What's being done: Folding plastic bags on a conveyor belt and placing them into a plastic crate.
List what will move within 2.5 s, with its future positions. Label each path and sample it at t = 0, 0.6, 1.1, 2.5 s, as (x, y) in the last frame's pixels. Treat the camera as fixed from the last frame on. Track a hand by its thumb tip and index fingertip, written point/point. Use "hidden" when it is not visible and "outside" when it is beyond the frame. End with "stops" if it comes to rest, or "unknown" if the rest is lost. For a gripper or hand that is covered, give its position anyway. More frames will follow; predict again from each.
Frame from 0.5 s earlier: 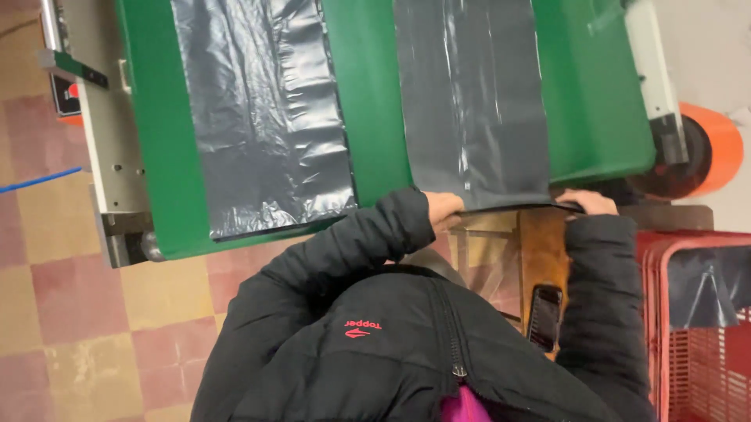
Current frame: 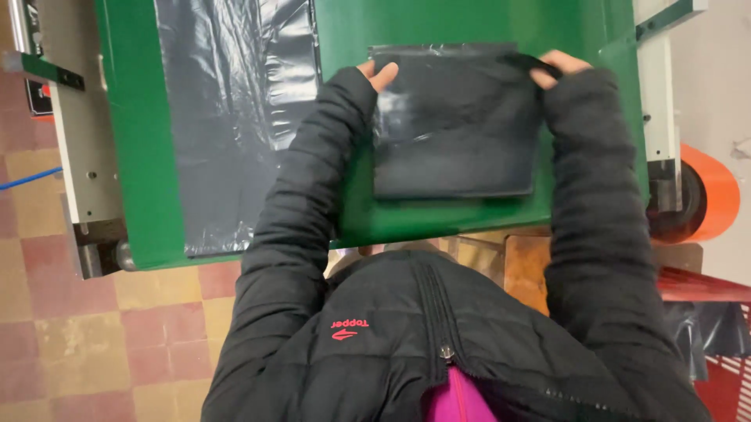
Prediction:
dark gray plastic bag: (454, 123) (440, 112) (425, 118) (482, 135)
left hand: (395, 71)/(393, 63) (372, 61)/(361, 62) (350, 89)/(386, 97) (454, 126)/(439, 123)
right hand: (532, 71)/(537, 66) (490, 56)/(507, 26) unknown

